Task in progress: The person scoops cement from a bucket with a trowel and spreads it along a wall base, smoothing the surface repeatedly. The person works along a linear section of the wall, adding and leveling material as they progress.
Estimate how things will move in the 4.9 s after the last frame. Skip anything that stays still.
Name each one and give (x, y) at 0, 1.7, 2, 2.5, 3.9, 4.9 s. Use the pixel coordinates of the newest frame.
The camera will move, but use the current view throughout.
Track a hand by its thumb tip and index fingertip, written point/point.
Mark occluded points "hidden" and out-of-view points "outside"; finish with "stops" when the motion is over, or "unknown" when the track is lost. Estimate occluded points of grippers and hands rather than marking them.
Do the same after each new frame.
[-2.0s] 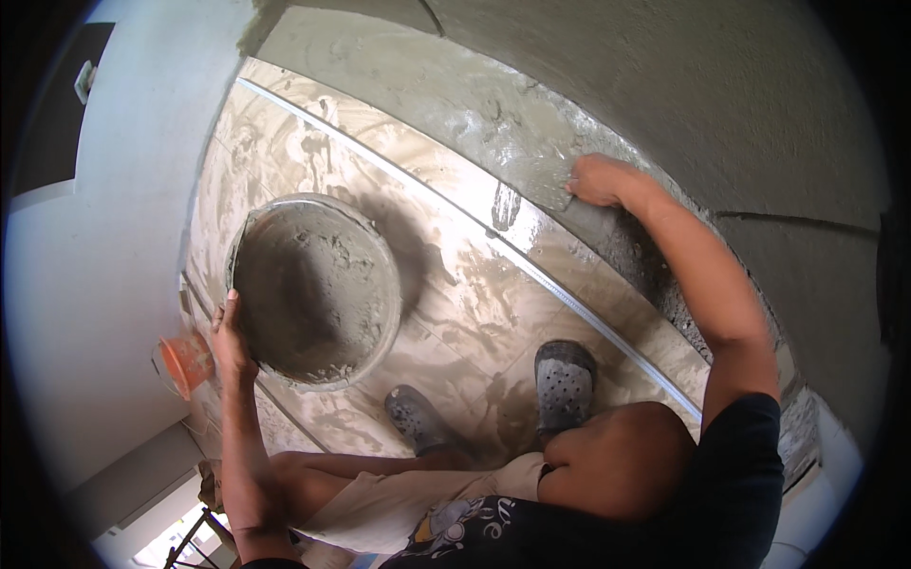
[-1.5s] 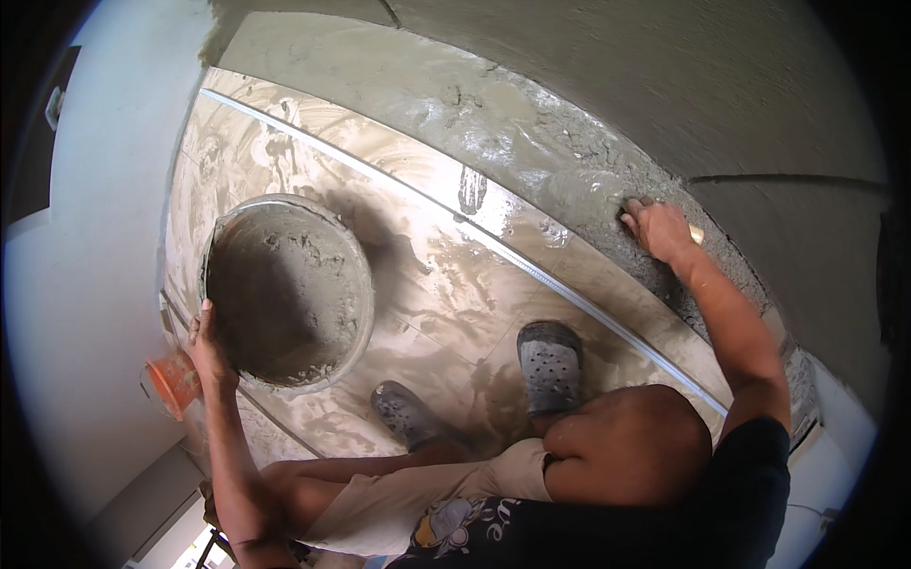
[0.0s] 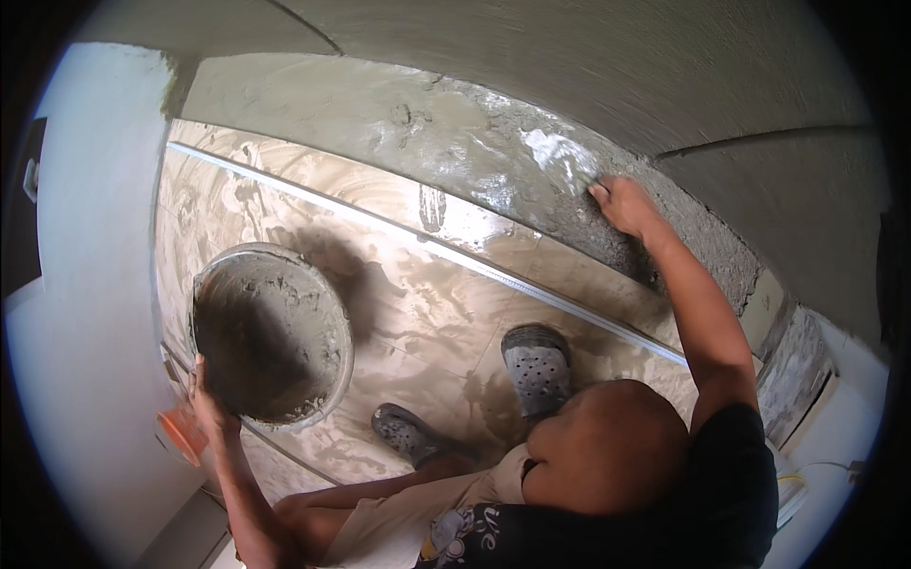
large grey cement bucket: (272, 337) (297, 339) (300, 324) (293, 304) (258, 321) (247, 328)
trowel with wooden handle: (584, 178) (342, 294) (345, 314) (327, 330) (639, 247) (739, 294)
left hand: (193, 356)/(206, 350) (248, 324)/(252, 351) (240, 308)/(242, 338) (216, 305)/(219, 316) (185, 337)/(198, 330) (178, 348)/(188, 337)
right hand: (595, 186)/(603, 192) (365, 309)/(373, 304) (360, 329)/(376, 314) (341, 330)/(362, 320) (649, 257)/(662, 261) (735, 315)/(738, 310)

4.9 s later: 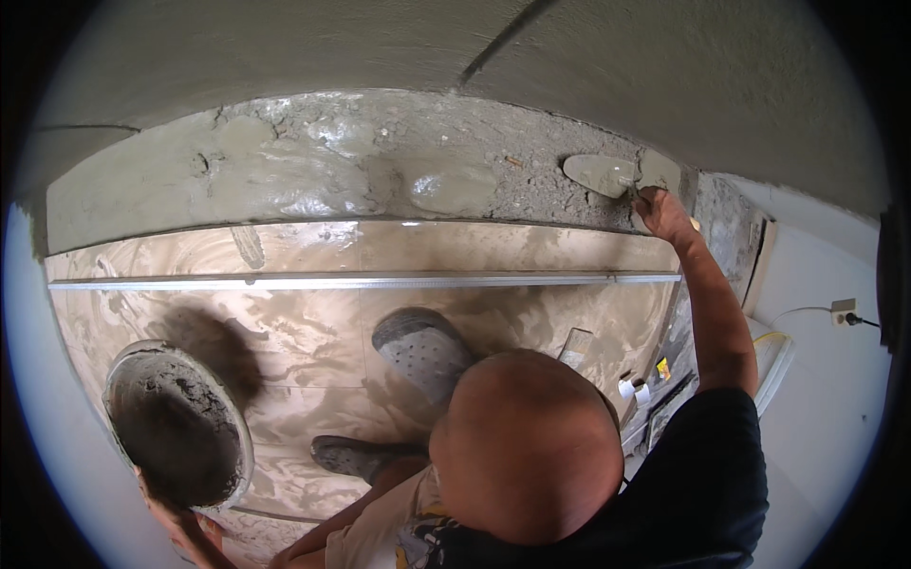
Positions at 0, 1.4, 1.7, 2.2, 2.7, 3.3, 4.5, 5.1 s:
trowel with wooden handle: (625, 186) (556, 202) (552, 169) (489, 186) (434, 167) (518, 181) (503, 184) (441, 169)
right hand: (628, 209)/(630, 202) (579, 212)/(585, 205) (570, 187)/(576, 184) (511, 201)/(521, 192) (443, 173)/(459, 170) (537, 186)/(552, 183) (520, 194)/(531, 194) (455, 180)/(467, 180)

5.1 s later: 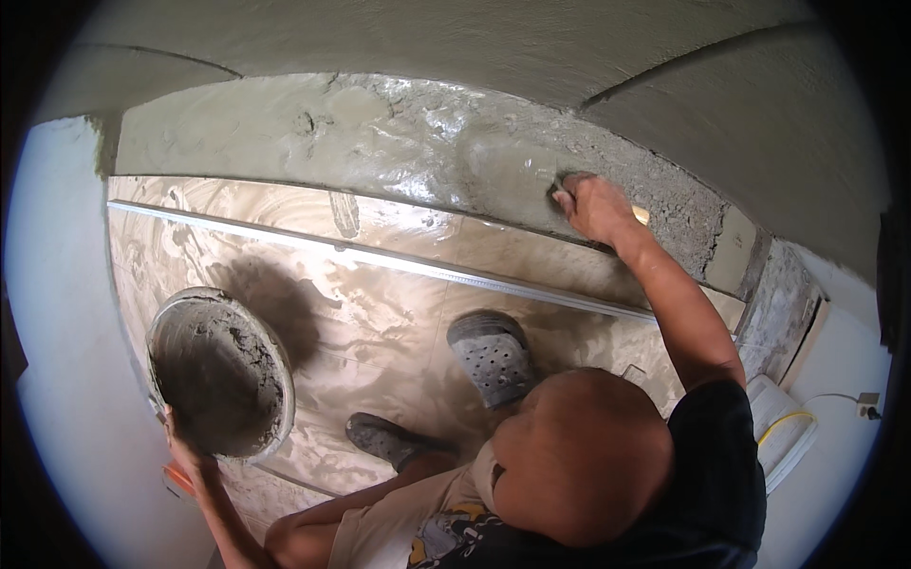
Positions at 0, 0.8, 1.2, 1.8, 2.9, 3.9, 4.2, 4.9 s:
large grey cement bucket: (219, 374) (220, 373) (221, 376) (221, 376) (220, 374) (221, 378) (222, 376) (207, 390)
trowel with wooden handle: (548, 184) (581, 170) (622, 206) (517, 161) (627, 211) (614, 214) (491, 167) (563, 154)
right hand: (559, 198)/(569, 200) (593, 188)/(602, 194) (634, 218)/(637, 227) (528, 173)/(540, 191) (640, 219)/(642, 236) (629, 224)/(634, 220) (506, 173)/(515, 169) (583, 187)/(591, 182)

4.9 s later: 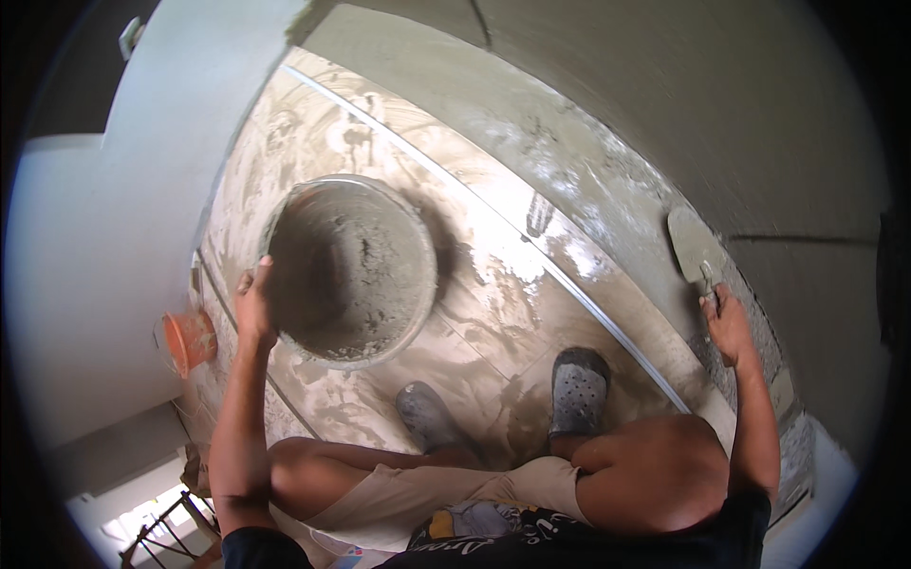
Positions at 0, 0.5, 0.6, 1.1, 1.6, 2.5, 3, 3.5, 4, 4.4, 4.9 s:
large grey cement bucket: (349, 270) (337, 282) (332, 289) (339, 273) (329, 285) (330, 286) (320, 296) stops
trowel with wooden handle: (703, 267) (435, 233) (392, 256) (367, 281) stops
left hand: (262, 256)/(269, 274) (293, 238)/(286, 243) (295, 242)/(284, 247) (299, 239)/(296, 240) (283, 274)/(290, 288) (277, 276)/(282, 291) (279, 275)/(286, 275) (338, 412)/(352, 412) (485, 496)/(507, 496) (494, 498)/(516, 495) (452, 566)/outside
right hand: (708, 298)/(713, 298) (491, 283)/(470, 249) (433, 292)/(418, 276) (553, 327)/(512, 275) (644, 432)/(648, 429) (608, 457)/(609, 462) (691, 548)/(703, 551) (333, 406)/(322, 383) (383, 354)/(374, 333) (393, 346)/(385, 329) (352, 338)/(346, 324)

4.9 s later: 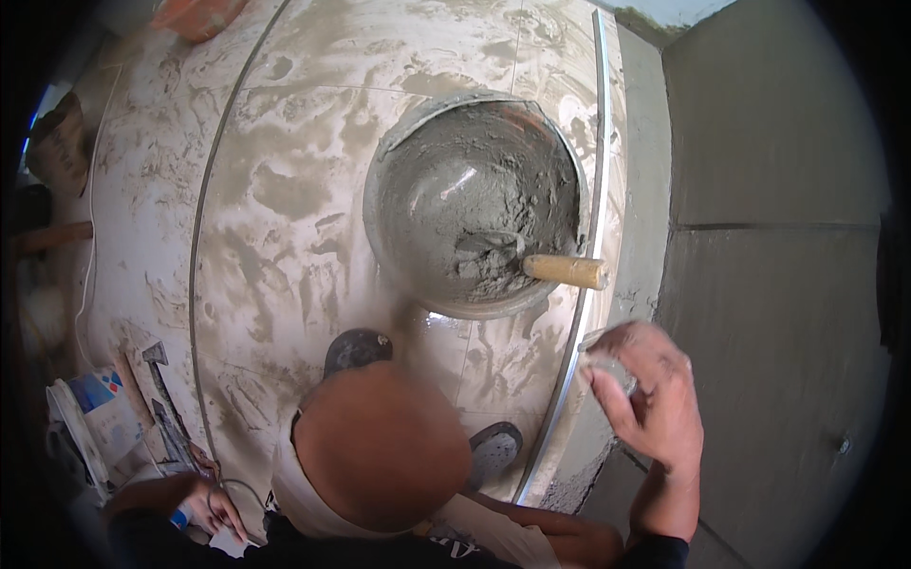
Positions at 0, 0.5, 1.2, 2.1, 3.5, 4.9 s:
large grey cement bucket: (477, 205) (477, 205) (557, 295) (584, 307) (589, 306) (535, 251)
trowel with wooden handle: (525, 262) (499, 251) (602, 320) (582, 275) (546, 356) (610, 387)
left hand: (237, 509)/(249, 527) (413, 87)/(384, 95) (643, 239)/(599, 212) (605, 246)/(564, 249) (618, 236)/(574, 239) (560, 154)/(523, 160)
right hand: (586, 370)/(595, 357) (512, 251)/(523, 251) (599, 386)/(616, 355) (564, 328)/(558, 316) (556, 378)/(538, 378) (600, 396)/(594, 394)

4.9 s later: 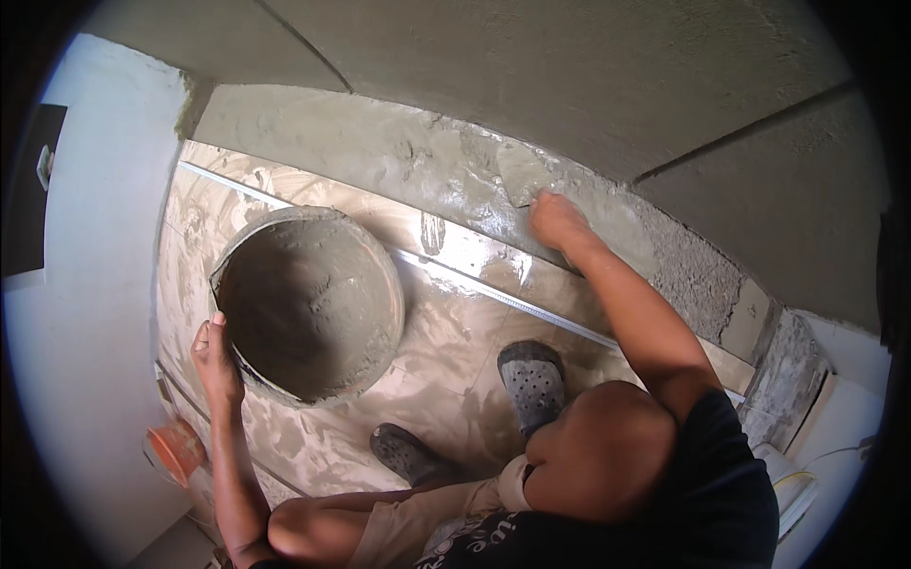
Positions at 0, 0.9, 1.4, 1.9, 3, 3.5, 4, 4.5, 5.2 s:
trowel with wooden handle: (531, 186) (446, 196) (456, 161) (523, 189) (455, 187) (435, 167) (477, 171) (560, 201) (564, 196)
left hand: (213, 314)/(219, 342) (206, 334)/(221, 339) (206, 334)/(221, 341) (206, 318)/(220, 326) (200, 342)/(216, 330) (199, 341)/(215, 328) (198, 333)/(214, 321) stops
right hand: (537, 204)/(540, 204) (441, 180)/(444, 189) (456, 171)/(458, 173) (526, 194)/(525, 195) (449, 183)/(455, 196) (437, 172)/(439, 176) (485, 167)/(488, 173) (564, 205)/(573, 214) (568, 206)/(581, 209)

